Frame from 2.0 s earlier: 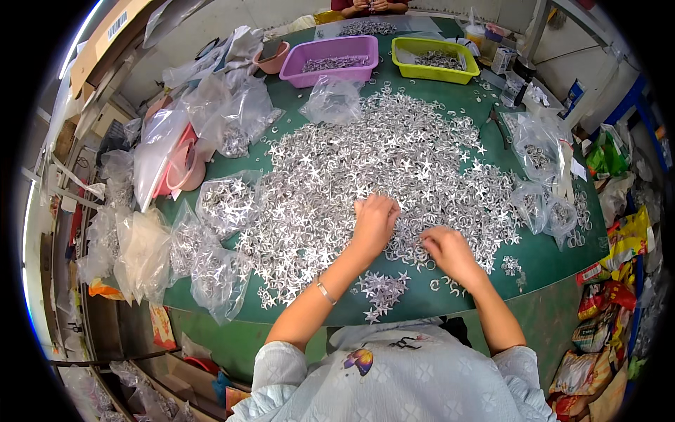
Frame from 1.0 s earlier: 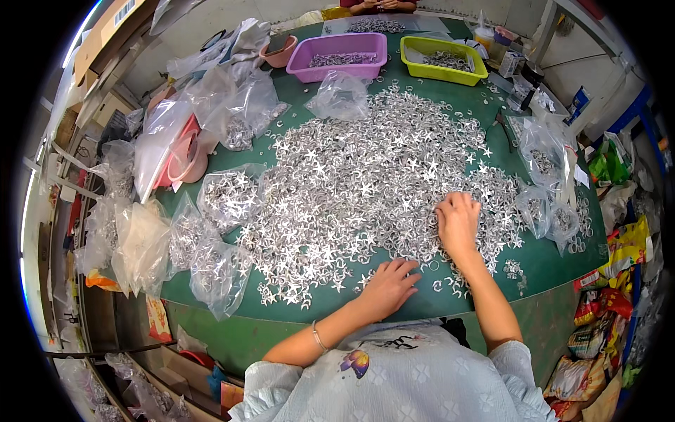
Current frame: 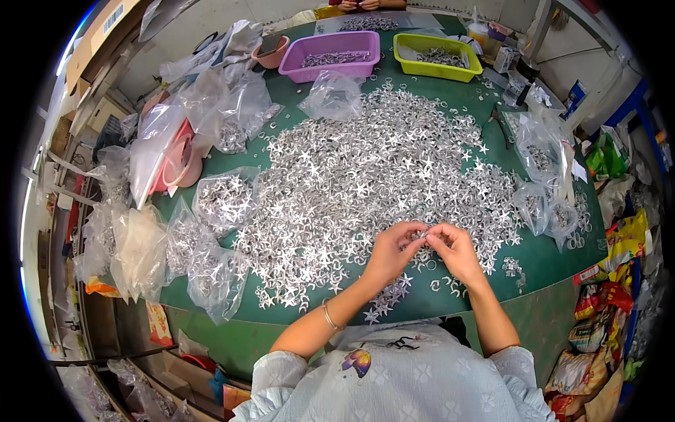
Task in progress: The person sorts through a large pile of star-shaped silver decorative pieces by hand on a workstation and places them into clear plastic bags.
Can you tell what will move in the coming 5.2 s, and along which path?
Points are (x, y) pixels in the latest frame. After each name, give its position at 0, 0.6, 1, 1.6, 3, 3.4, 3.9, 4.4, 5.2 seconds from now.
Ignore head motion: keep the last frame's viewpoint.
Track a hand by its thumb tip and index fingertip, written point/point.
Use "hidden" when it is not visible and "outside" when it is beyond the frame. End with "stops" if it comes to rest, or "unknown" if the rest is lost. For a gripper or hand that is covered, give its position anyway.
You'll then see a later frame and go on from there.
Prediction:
tangled silver pieces: hidden hidden hidden hidden hidden (407, 217) (402, 217) (399, 226) (399, 229)
left hand: (422, 242)/(424, 228) (418, 242)/(421, 226) (416, 242)/(420, 230) (385, 211)/(389, 201) (395, 208)/(398, 196) (392, 223)/(399, 212) (393, 216)/(399, 207) (393, 231)/(397, 213) (394, 237)/(395, 222)
right hand: (426, 237)/(425, 236) (423, 241)/(422, 235) (421, 241)/(420, 238) (420, 261)/(420, 261) (424, 218)/(424, 210) (412, 227)/(411, 211) (406, 224)/(406, 208) (404, 232)/(403, 217) (402, 233)/(404, 219)

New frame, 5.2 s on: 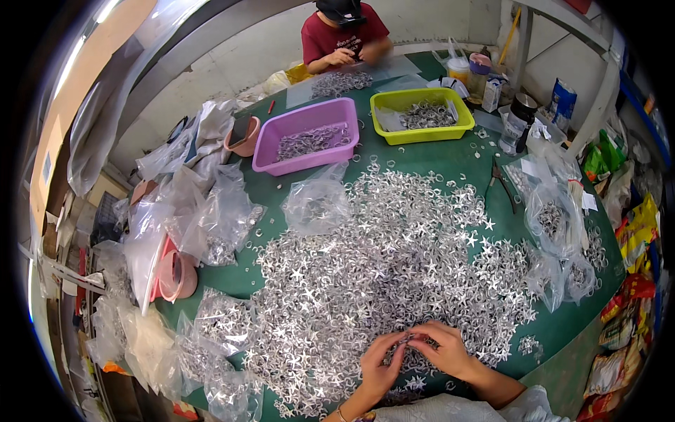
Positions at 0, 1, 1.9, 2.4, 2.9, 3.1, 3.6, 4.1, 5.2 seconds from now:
left hand: (403, 345)/(402, 333) (403, 366)/(409, 356) (413, 387)/(414, 376) (424, 389)/(428, 381) (422, 392)/(423, 381) (421, 393)/(422, 382) (425, 388)/(427, 375) (418, 391)/(418, 378) (415, 389)/(415, 384)
right hand: (411, 344)/(411, 330) (442, 323)/(442, 314) (423, 374)/(423, 368) (421, 315)/(421, 314) (422, 318)/(420, 314) (433, 319)/(433, 315) (418, 340)/(419, 332) (426, 379)/(422, 370) (435, 357)/(434, 352)

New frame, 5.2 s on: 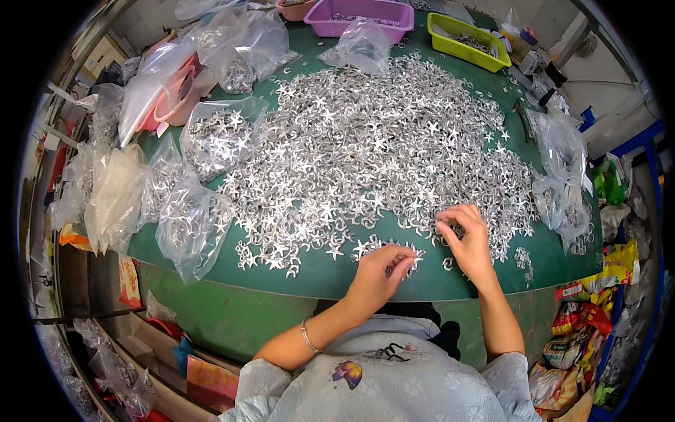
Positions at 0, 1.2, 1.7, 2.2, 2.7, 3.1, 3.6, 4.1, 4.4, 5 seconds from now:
left hand: (408, 262)/(410, 254) (305, 233)/(304, 226) (240, 241)/(240, 237) (178, 217)/(170, 203) (376, 279)/(380, 260) (406, 275)/(414, 262) (394, 265)/(398, 251) (383, 315)/(389, 309) (374, 309)/(393, 316) (366, 311)/(366, 295)
right hand: (436, 230)/(437, 222) (455, 207)/(451, 214) (441, 208)/(440, 217) (440, 210)/(440, 220) (404, 268)/(400, 263) (417, 276)/(416, 270) (548, 210)/(549, 206) (464, 243)/(461, 233) (390, 286)/(385, 242) (383, 285)/(380, 248)

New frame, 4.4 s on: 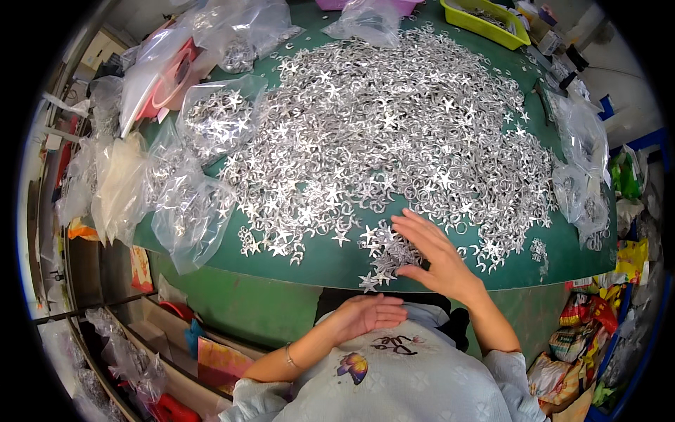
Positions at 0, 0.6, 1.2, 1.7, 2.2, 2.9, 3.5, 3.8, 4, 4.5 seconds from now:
bunch of silver stars: (389, 251) (392, 253) (401, 254) (398, 260) (398, 259) (400, 258) (408, 263) (411, 264) (407, 269) (399, 288)
left hand: (382, 296)/(402, 303) (374, 299)/(374, 282) (395, 287)/(396, 268) (381, 258)/(390, 237) (374, 216)/(384, 204) (362, 265)/(409, 280) (388, 268)/(414, 276) (378, 257)/(416, 265) (379, 255)/(414, 260) (377, 257)/(409, 263)
right hand: (400, 274)/(396, 228) (392, 272)/(390, 234) (400, 277)/(400, 239) (394, 284)/(389, 249) (393, 284)/(389, 252) (408, 285)/(407, 244) (417, 285)/(426, 246) (410, 285)/(426, 244) (401, 285)/(412, 249) (383, 298)/(396, 277)

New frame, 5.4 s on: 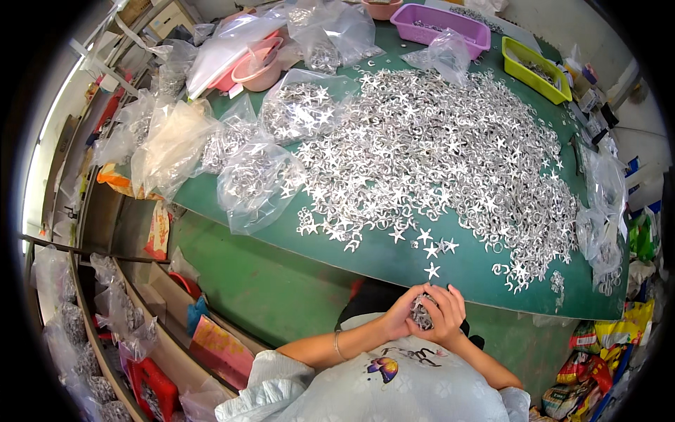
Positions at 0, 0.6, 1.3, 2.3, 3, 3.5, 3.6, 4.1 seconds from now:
bunch of silver stars: (422, 312) (421, 321) (328, 106) (303, 105) stops
left hand: (421, 288)/(438, 294) (430, 292)/(453, 300) (317, 108)/(331, 95) (403, 190)/(404, 160) (394, 269)/(401, 251) (413, 268)/(418, 249) (404, 257)/(409, 241) (398, 231)/(405, 222)
right hand: (411, 314)/(423, 299) (409, 318)/(417, 305) (314, 108)/(313, 96) (449, 238)/(445, 215) (431, 271)/(433, 241) (452, 275)/(459, 245) (443, 281)/(451, 248) (435, 281)/(443, 245)

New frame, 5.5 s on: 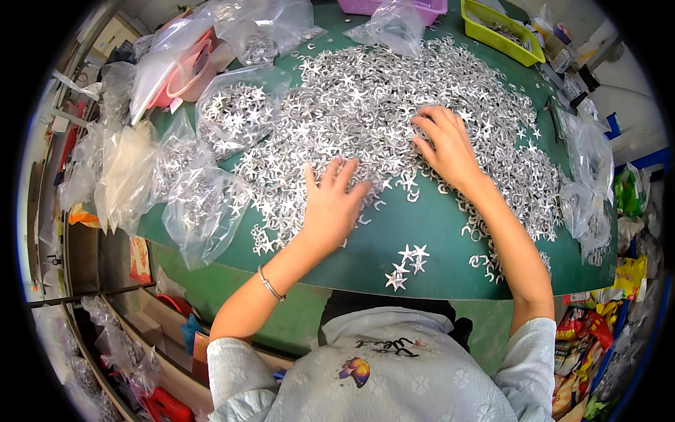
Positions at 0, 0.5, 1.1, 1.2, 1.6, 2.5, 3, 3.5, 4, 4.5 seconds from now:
left hand: (356, 199)/(366, 186) (372, 144)/(377, 130) (369, 136)/(375, 126) (362, 137)/(369, 128) (394, 144)/(391, 131) (413, 205)/(419, 199) (408, 264)/(437, 246) (408, 162)/(414, 146) (410, 154)/(411, 148) (412, 239)/(416, 227)
right hand: (417, 141)/(416, 121) (432, 145)/(434, 139) (420, 225)/(428, 221) (420, 228)/(429, 223) (432, 155)/(437, 149) (442, 138)/(445, 133) (446, 134)/(446, 130) (436, 192)/(440, 192) (452, 165)/(452, 166) (441, 167)/(446, 163)

